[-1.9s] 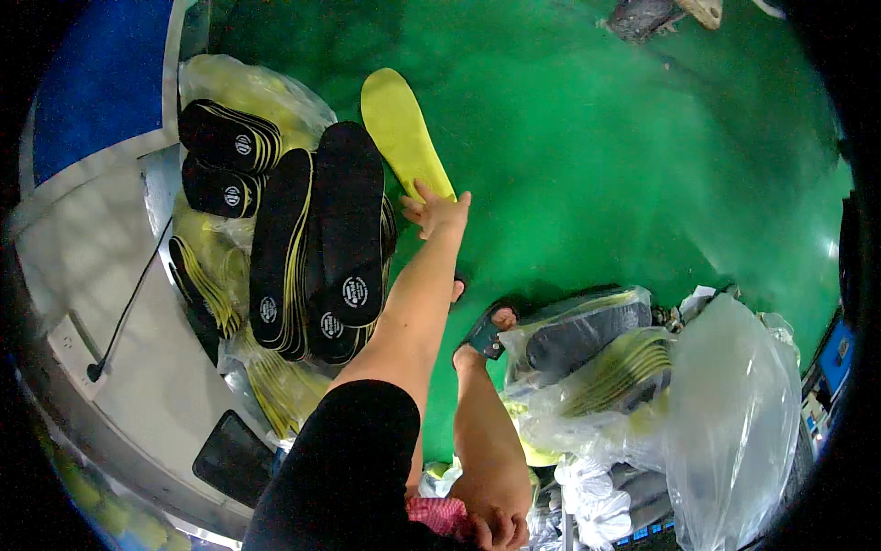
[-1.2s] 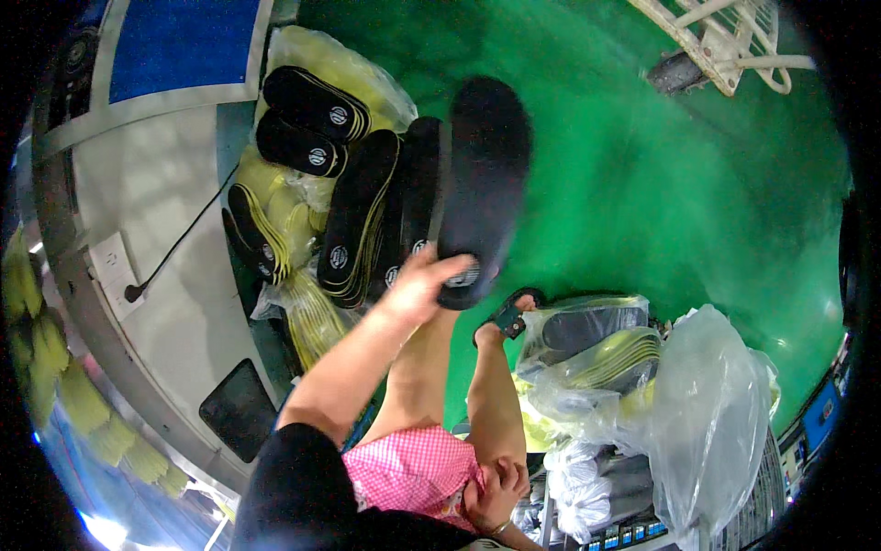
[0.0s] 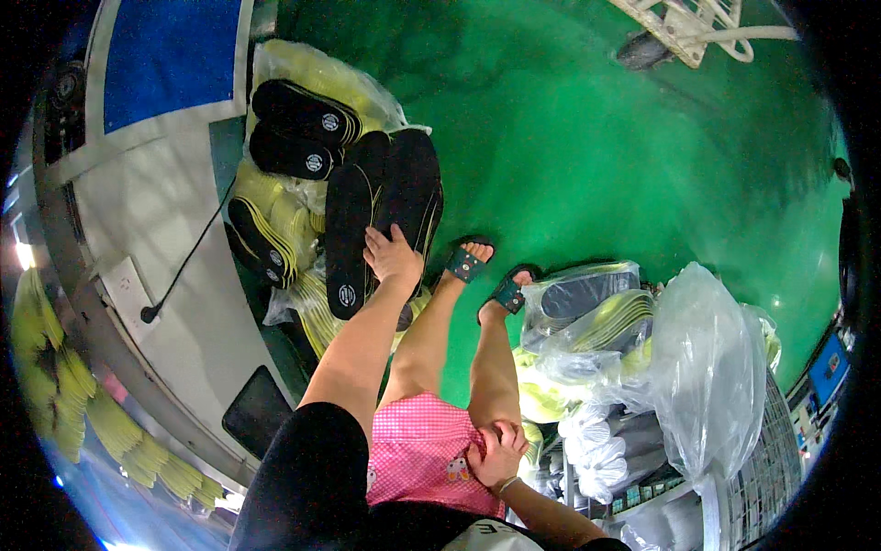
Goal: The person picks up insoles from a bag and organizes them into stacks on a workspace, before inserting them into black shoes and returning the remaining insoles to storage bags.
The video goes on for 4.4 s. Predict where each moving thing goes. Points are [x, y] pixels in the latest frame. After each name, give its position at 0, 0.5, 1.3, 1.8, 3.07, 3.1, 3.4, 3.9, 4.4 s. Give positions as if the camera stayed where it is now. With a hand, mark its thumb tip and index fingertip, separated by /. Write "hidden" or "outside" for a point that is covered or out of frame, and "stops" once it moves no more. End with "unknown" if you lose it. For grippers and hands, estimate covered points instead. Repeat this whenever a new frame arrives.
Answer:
clear plastic bag of insoles: hidden hidden [751, 394] [751, 394] [751, 394] [751, 394] [751, 394] [747, 399] [752, 414]
left hand: [416, 252]/[390, 227] [402, 361]/[390, 327] [562, 310]/[521, 321] unknown
right hand: [472, 448]/[482, 432] [475, 435]/[482, 421] [653, 482]/[635, 473] [745, 391]/[729, 385] [808, 349]/[803, 343] [807, 348]/[801, 343] [779, 380]/[770, 381] [757, 400]/[751, 400] [767, 417]/[765, 420]

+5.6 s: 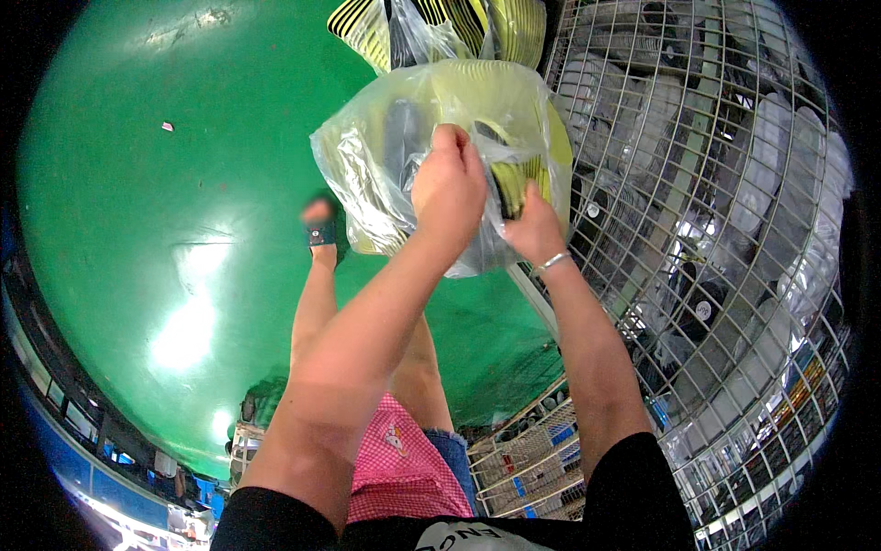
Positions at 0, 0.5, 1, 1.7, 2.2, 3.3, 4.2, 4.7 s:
clear plastic bag of insoles: [438, 165] [439, 164] [441, 161] [418, 164] [437, 165] [447, 167] [458, 167] [444, 185]
stack of black and yellow insoles: [512, 179] [494, 168] [614, 222] [528, 224] [331, 252] [375, 247] [412, 247] [385, 266]
stack of black and yellow insoles: [507, 190] [485, 175] [587, 237] [532, 280] [305, 251] [355, 253] [396, 255] [371, 268]
left hand: [470, 144]/[461, 142] [440, 142]/[435, 141] [451, 186]/[446, 186] [499, 344]/[470, 251] [278, 253]/[302, 237] [331, 245]/[347, 226] [373, 250]/[394, 242] [354, 259]/[370, 251]
right hand: [505, 219]/[519, 191] [472, 191]/[499, 174] [599, 265]/[618, 252] [595, 266]/[570, 238] [467, 220]/[474, 226] [425, 265]/[433, 229] [454, 259]/[485, 220] [541, 272]/[553, 222]

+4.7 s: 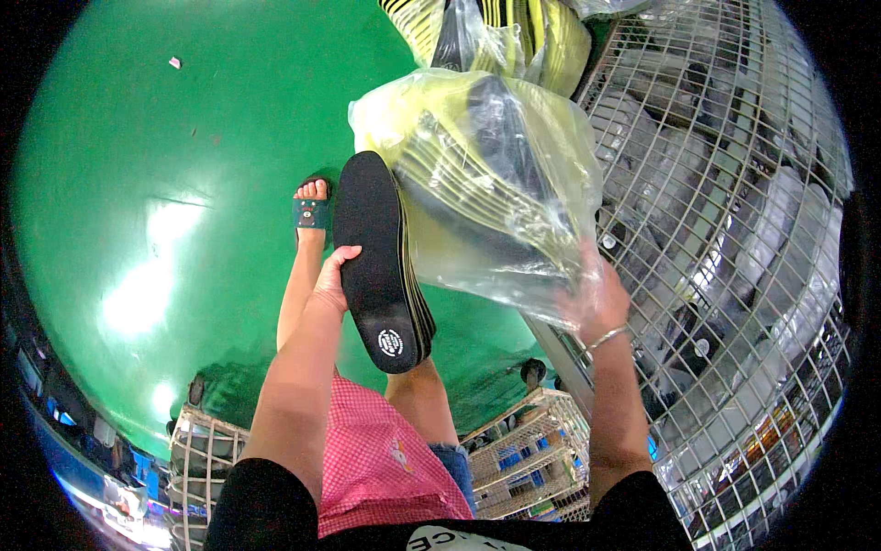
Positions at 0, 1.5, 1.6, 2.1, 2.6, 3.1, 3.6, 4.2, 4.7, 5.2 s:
clear plastic bag of insoles: [485, 186] [529, 268] [529, 268] [529, 268] hidden hidden hidden hidden hidden hidden
stack of black and yellow insoles: [390, 262] [523, 542] [506, 541] [535, 545] [605, 513] [630, 472] [665, 434] [710, 378] [735, 357] [755, 336]
stack of black and yellow insoles: [374, 262] outside outside outside [575, 529] [607, 479] [642, 445] [679, 416] [715, 385] [733, 370]
left hand: [359, 248]/[374, 243] [491, 550]/[502, 518] [476, 541]/[491, 513] outside/[537, 536] [618, 509]/[606, 509] [638, 470]/[630, 470] [672, 433]/[666, 430] [720, 374]/[716, 369] [744, 359]/[739, 350] [766, 333]/[760, 329]
right hand: [562, 292]/[582, 245] outside/[563, 533] outside/[529, 542] outside/[495, 550] [576, 537]/[578, 527] [604, 491]/[607, 476] [640, 455]/[641, 444] [682, 426]/[678, 407] [717, 393]/[713, 375] [735, 376]/[734, 358]

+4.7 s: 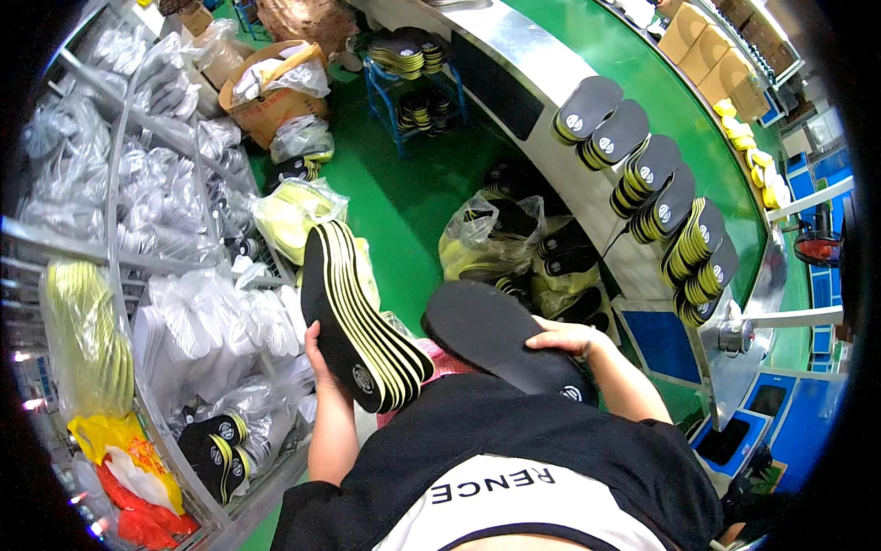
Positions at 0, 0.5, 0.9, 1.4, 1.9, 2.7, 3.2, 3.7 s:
stack of black and yellow insoles: [355, 320] [367, 217] [356, 90] [400, 39] [513, 18] [604, 86] [604, 90] [606, 101]
stack of black and yellow insoles: [507, 342] [517, 256] [471, 109] [507, 97] [628, 144] [629, 147] [631, 146] [636, 134]
left hand: [314, 324]/[344, 306] [320, 217]/[351, 207] [318, 91]/[347, 93] [372, 34]/[398, 42] [499, 15]/[517, 34] [599, 92]/[603, 108] [601, 94]/[599, 96] [601, 96]/[598, 96]
right hand: [530, 348]/[512, 319] [533, 252]/[510, 231] [492, 94]/[486, 100] [544, 90]/[525, 97] [665, 146]/[649, 140] [649, 144]/[635, 148] [640, 137]/[664, 162] [622, 119]/[647, 137]

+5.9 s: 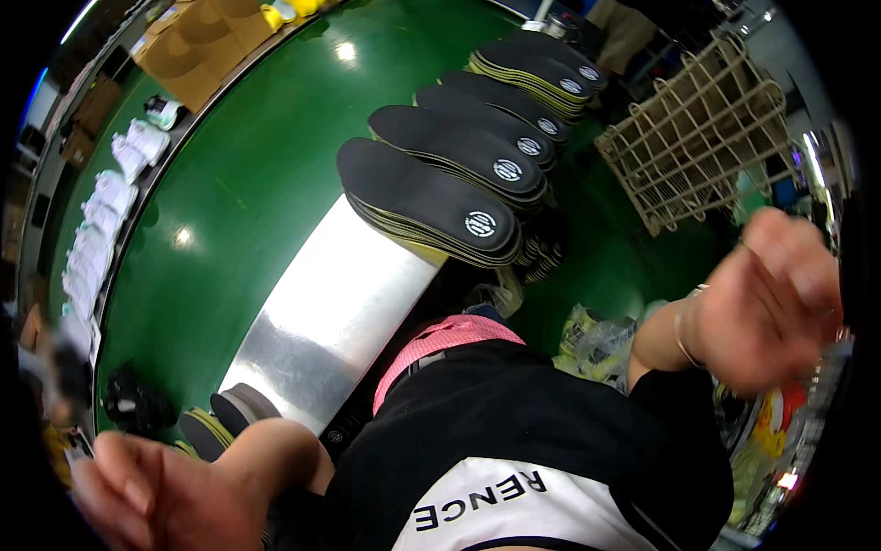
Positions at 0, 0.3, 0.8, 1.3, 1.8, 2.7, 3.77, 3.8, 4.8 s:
black insole with yellow underside: [502, 103] [502, 103] [502, 103] [502, 103] [498, 100] [391, 83] [363, 177] [363, 176] [381, 155]
right hand: [799, 380]/[798, 286] [614, 251]/[609, 230] [547, 285]/[544, 269] [590, 247]/[587, 239] [534, 128]/[538, 117] [461, 104]/[458, 90] [426, 233]/[412, 164] [427, 234]/[414, 166] [454, 206]/[449, 148]

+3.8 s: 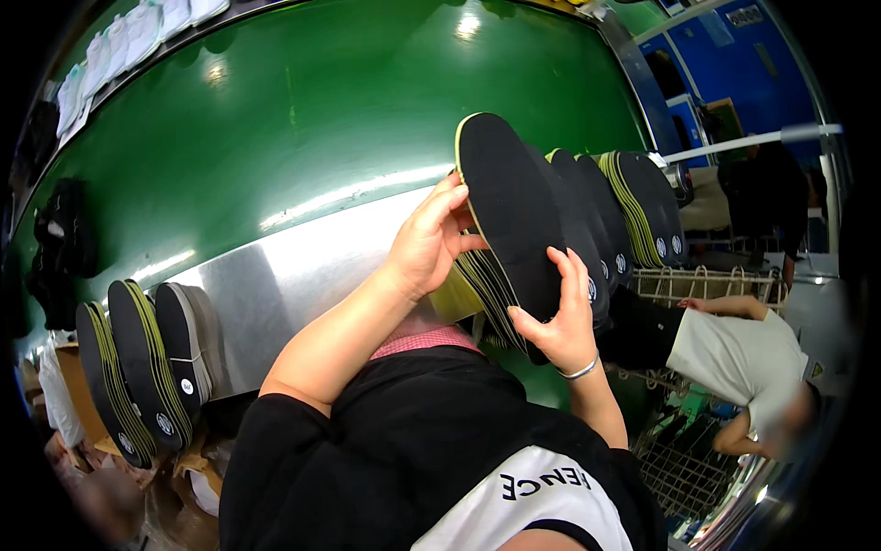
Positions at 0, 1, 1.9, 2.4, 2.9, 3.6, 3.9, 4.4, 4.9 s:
black insole with yellow underside: [516, 225] [539, 216] [601, 202] [640, 220] hidden hidden hidden hidden hidden
left hand: [462, 187]/[484, 169] [458, 180]/[477, 177] [377, 249]/[373, 229] [380, 251]/[374, 233] [380, 322]/[377, 299] [387, 303]/[394, 290] [379, 277]/[387, 269] [364, 276]/[372, 267] [334, 291]/[340, 284]
right hand: [519, 312]/[556, 251] [552, 303]/[583, 254] [597, 249]/[610, 231] [634, 283]/[638, 269] [519, 384]/[516, 361] [412, 353]/[406, 333] [402, 305]/[398, 288] [457, 252]/[456, 235] [516, 160]/[518, 153]

